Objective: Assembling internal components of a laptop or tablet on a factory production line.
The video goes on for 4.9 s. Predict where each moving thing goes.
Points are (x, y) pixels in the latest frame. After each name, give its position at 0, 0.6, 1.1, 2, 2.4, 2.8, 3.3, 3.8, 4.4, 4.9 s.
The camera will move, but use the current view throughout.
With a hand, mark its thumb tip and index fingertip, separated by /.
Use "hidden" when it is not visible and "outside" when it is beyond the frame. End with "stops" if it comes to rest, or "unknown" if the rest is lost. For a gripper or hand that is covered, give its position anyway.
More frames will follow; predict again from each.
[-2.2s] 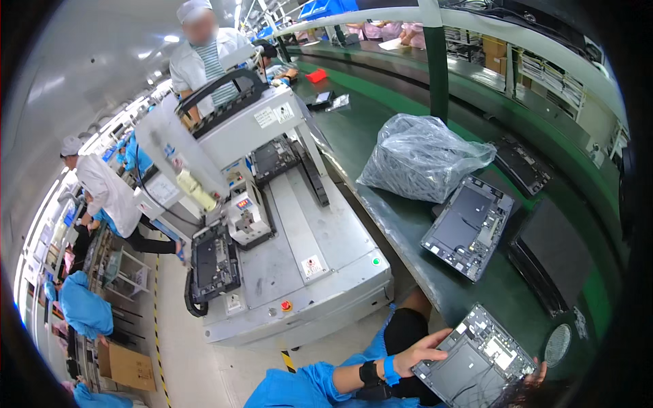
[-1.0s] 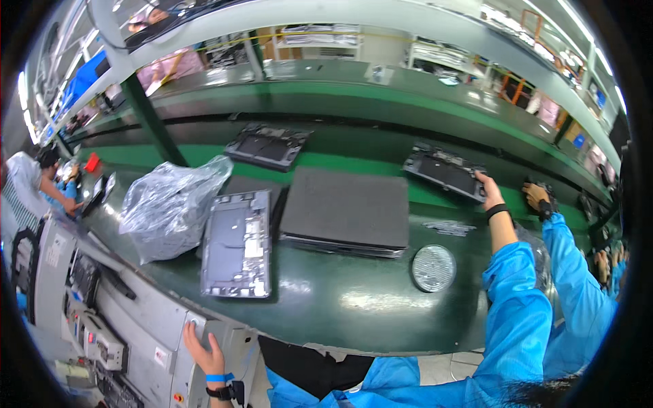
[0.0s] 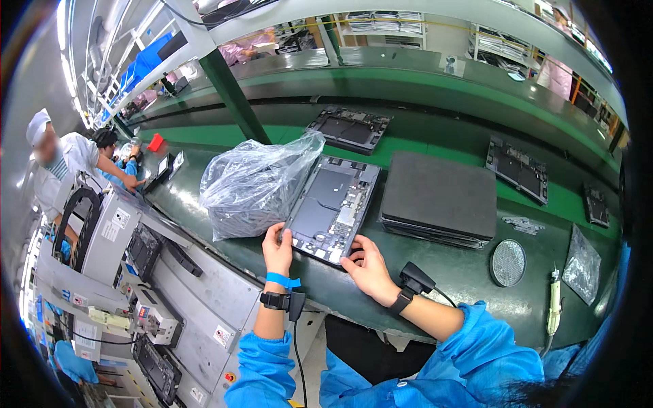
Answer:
open tablet chassis: (332, 209) (325, 250) (393, 332) (447, 308) (460, 281) (458, 276) (459, 275) (458, 275) stops
cream electric screwdriver: (554, 303) (554, 303) (554, 303) (554, 303) (552, 260) (560, 277) (550, 234) (532, 244) (515, 225) (504, 214)
left hand: (286, 230)/(283, 224) (298, 302)/(289, 278) (355, 352)/(351, 328) (408, 324)/(401, 304) (433, 310)/(450, 284) (438, 313)/(456, 290) (439, 313)/(455, 292) (439, 317)/(451, 297) unknown
right hand: (341, 261)/(347, 244) (370, 312)/(376, 280) (433, 386)/(446, 347) (560, 343)/(557, 329) (573, 335)/(568, 326) unknown

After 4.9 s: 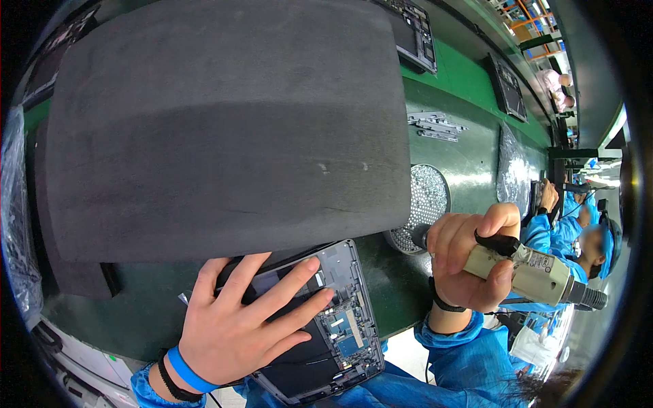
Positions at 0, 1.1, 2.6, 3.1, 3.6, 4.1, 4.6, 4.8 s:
open tablet chassis: (306, 322) (304, 321) (281, 297) (348, 254) (450, 41) (409, 37) (421, 48) (413, 46)
cream electric screwdriver: (516, 269) (480, 342) (466, 253) stops
left hand: (310, 343)/(320, 301) (315, 338)/(327, 299) (271, 356)/(218, 334) (340, 390)/(251, 345) (280, 328)/(268, 317) (285, 338)/(279, 329) stops
right hand: (514, 273)/(488, 223) (458, 389)/(463, 305) (376, 330)/(386, 297) (447, 307)/(436, 273) (490, 46)/(482, 44) (433, 11)/(439, 26) (431, 19)/(440, 27) (423, 25)/(429, 21)

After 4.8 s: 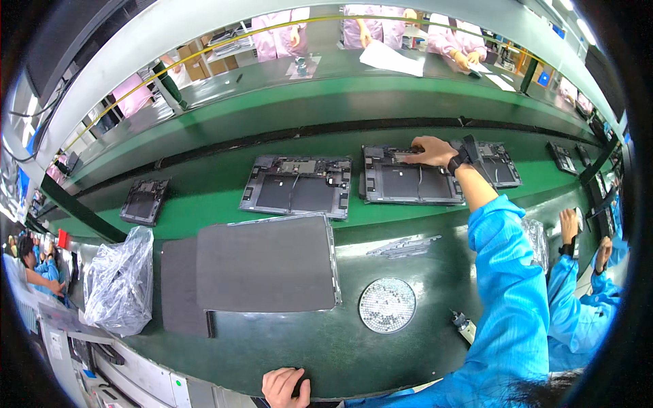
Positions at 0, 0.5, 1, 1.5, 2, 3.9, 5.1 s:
open tablet chassis: (411, 175) (409, 173) (411, 169) (382, 173) stops
open tablet chassis: (495, 164) (495, 164) (495, 164) (478, 166) (469, 163) (300, 381) (300, 381)
left hand: (310, 381)/(302, 369) (310, 380)/(304, 368) (312, 378)/(308, 368) (308, 380)/(304, 371) (314, 378)/(311, 371) outside outside
right hand: (408, 159)/(416, 148) (412, 150)/(424, 155) (430, 156)/(430, 165) (492, 174)/(510, 171) (490, 165)/(492, 170) (342, 374)/(339, 358) outside

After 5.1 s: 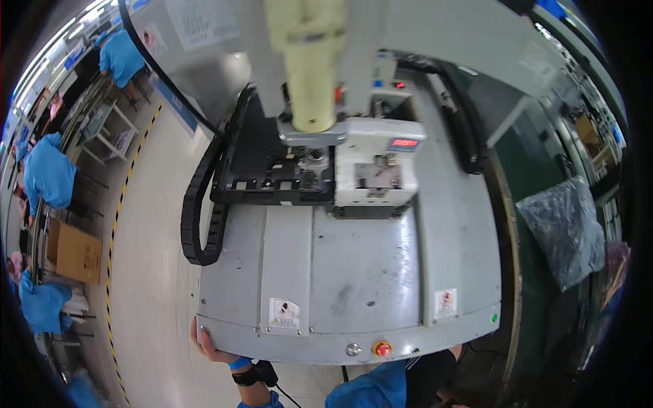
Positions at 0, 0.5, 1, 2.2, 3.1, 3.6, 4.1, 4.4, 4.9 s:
left hand: (204, 337)/(193, 320) (201, 308)/(196, 296) (385, 371)/(388, 359) unknown

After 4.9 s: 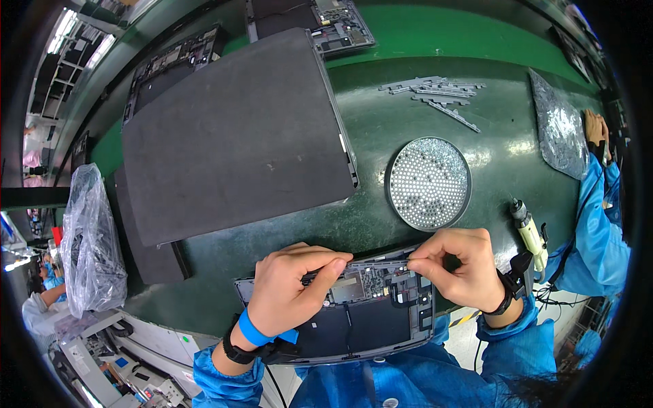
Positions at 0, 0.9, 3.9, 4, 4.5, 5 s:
cream electric screwdriver: (531, 236) (531, 236) hidden (574, 222) (608, 276) (520, 242)
left hand: (337, 264)/(344, 257) (350, 263)/(347, 262) (188, 344)/(176, 337) (192, 354)/(187, 344) (367, 263)/(364, 249) (364, 264)/(362, 257)
right hand: (416, 265)/(421, 260) (399, 262)/(421, 250) unknown

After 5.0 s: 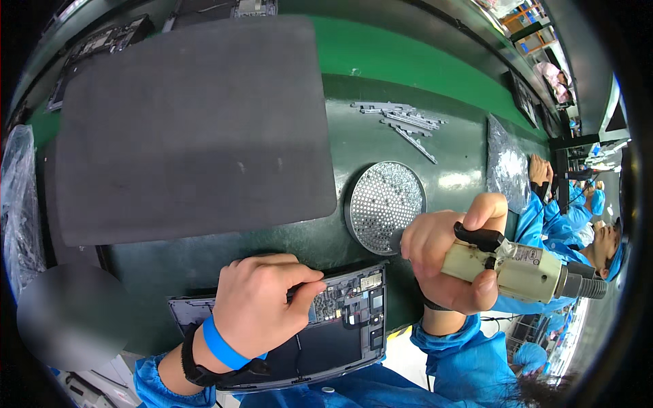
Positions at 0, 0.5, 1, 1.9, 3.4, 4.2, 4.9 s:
open tablet chassis: (288, 328) (284, 330) (283, 333) (274, 345) (98, 381) (100, 370) (99, 374)
cream electric screwdriver: (502, 265) (494, 269) (475, 344) (518, 273) hidden hidden hidden
left hand: (315, 287)/(313, 280) (316, 286)/(314, 277) (319, 284)/(319, 278) (307, 306)/(302, 276) (136, 401)/(126, 404) (100, 390)/(98, 386) (105, 390)/(108, 391)
right hand: (499, 279)/(476, 221) (485, 287)/(469, 222) (428, 394)/(440, 305) (552, 248)/(534, 225) (73, 345)/(70, 337) (68, 341)/(63, 334) (64, 350)/(62, 344)

